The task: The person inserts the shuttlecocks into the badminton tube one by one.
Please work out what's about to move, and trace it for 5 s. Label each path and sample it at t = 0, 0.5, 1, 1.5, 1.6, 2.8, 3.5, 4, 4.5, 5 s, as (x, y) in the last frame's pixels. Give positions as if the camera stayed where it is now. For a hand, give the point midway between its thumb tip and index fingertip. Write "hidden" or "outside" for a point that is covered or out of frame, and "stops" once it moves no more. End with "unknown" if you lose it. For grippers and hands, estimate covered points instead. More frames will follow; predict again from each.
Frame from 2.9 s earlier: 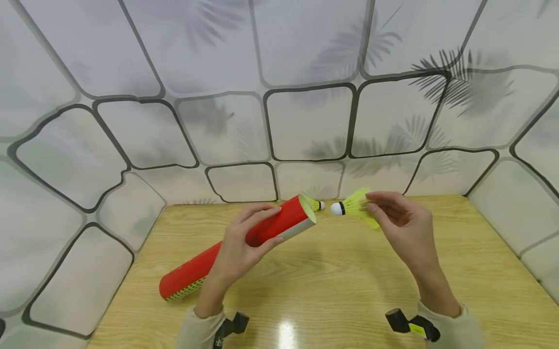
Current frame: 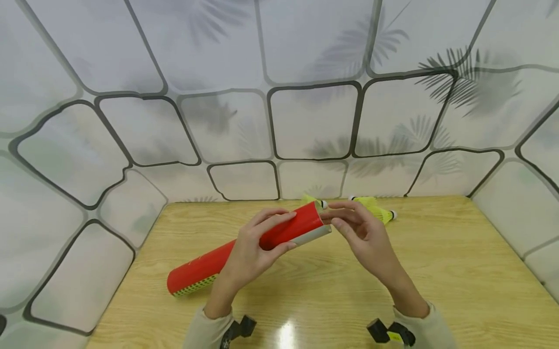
red badminton tube: (248, 249) (231, 247) (230, 246) (230, 246) (230, 246) (232, 248) (235, 248) (237, 249) (241, 250) (245, 250)
yellow shuttlecock: (384, 215) (384, 215) (384, 215) (382, 215) (383, 214) (389, 203) (385, 199) (383, 199) (365, 205) (351, 207)
left hand: (295, 229) (278, 220) (278, 219) (278, 219) (278, 219) (279, 222) (281, 223) (284, 225) (288, 227) (292, 229)
right hand: (332, 214) (364, 198) (370, 207) (384, 212) (386, 212) (400, 202) (395, 195) (392, 195) (378, 199) (363, 204)

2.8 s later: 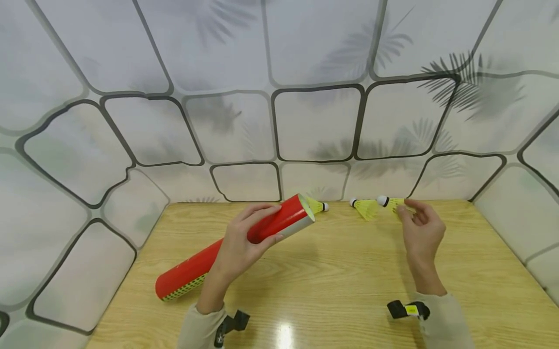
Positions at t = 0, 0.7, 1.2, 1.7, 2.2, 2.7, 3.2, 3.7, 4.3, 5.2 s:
red badminton tube: (235, 247) (238, 248) (240, 249) (244, 249) (248, 249) (251, 250) (252, 250) (254, 251) (255, 250) (249, 248)
yellow shuttlecock: (393, 204) (389, 198) (386, 196) (370, 201) (355, 204) (343, 212) (337, 215) (336, 215) hidden hidden
left hand: (282, 223) (284, 224) (287, 226) (290, 227) (295, 229) (297, 231) (301, 232) (303, 234) (303, 235) (296, 231)
right hand: (401, 204) (397, 197) (394, 196) (380, 200) (365, 205) (347, 216) (336, 222) (333, 225) (330, 225) (341, 214)

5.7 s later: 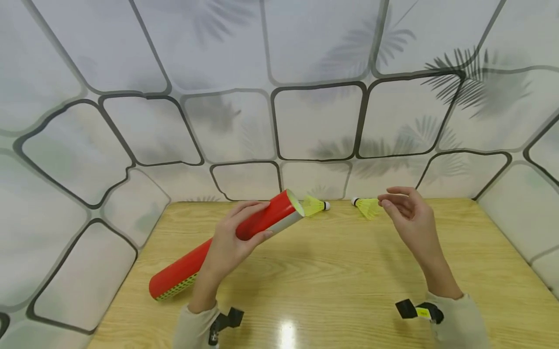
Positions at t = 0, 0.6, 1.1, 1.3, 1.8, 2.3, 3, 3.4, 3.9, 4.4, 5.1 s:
red badminton tube: (227, 245) (222, 245) (223, 246) (224, 245) (225, 246) (228, 247) (233, 248) (237, 248) (242, 248) (246, 249) (250, 252)
yellow shuttlecock: (365, 206) (365, 206) (361, 205) (361, 205) (363, 206) (371, 208) (379, 206) (382, 210) (389, 216) (389, 225) (355, 231)
left hand: (271, 219) (265, 217) (266, 217) (268, 218) (269, 219) (273, 221) (277, 223) (281, 224) (286, 228) (292, 230) (298, 233)
right hand: (383, 197) (372, 202) (363, 202) (362, 204) (368, 205) (375, 204) (381, 198) (382, 199) (380, 202) (368, 211) (346, 221)

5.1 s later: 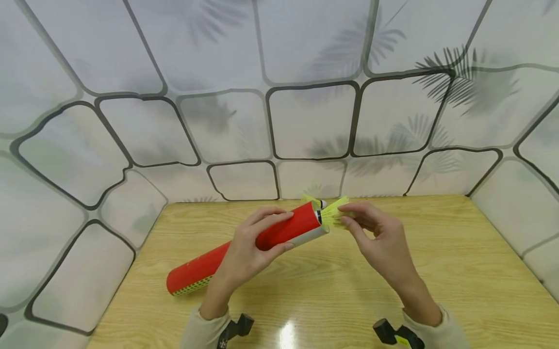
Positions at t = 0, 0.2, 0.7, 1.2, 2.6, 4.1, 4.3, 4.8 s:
red badminton tube: (246, 249) (247, 249) (248, 249) (250, 247) (250, 246) (214, 244) stops
yellow shuttlecock: (313, 201) (313, 201) (313, 201) (313, 201) (313, 201) (310, 202) (316, 204) (336, 204)
left hand: (293, 230) (294, 230) (296, 231) (298, 231) (297, 232) (258, 214) stops
right hand: (340, 217) (335, 219) (327, 223) (325, 223) (329, 216) (305, 212) (318, 213) (346, 200)

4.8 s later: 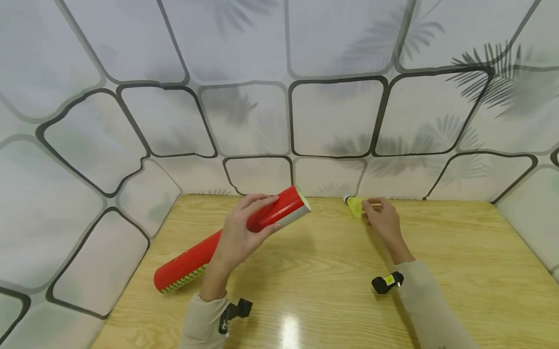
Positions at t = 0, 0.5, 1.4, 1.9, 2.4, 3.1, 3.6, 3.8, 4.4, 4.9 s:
red badminton tube: (232, 239) (233, 240) (238, 242) (245, 242) (256, 244) (265, 247) (268, 248) stops
yellow shuttlecock: (355, 205) (353, 202) (369, 206) (374, 205) (373, 204) (353, 212) (349, 213) (349, 212) (347, 212) hidden
left hand: (279, 213) (279, 213) (287, 216) (292, 219) (304, 224) (313, 229) (317, 232) (316, 232) (319, 233) (321, 235)
right hand: (364, 201) (360, 200) (377, 206) (384, 204) (385, 206) (361, 219) (349, 226) stops

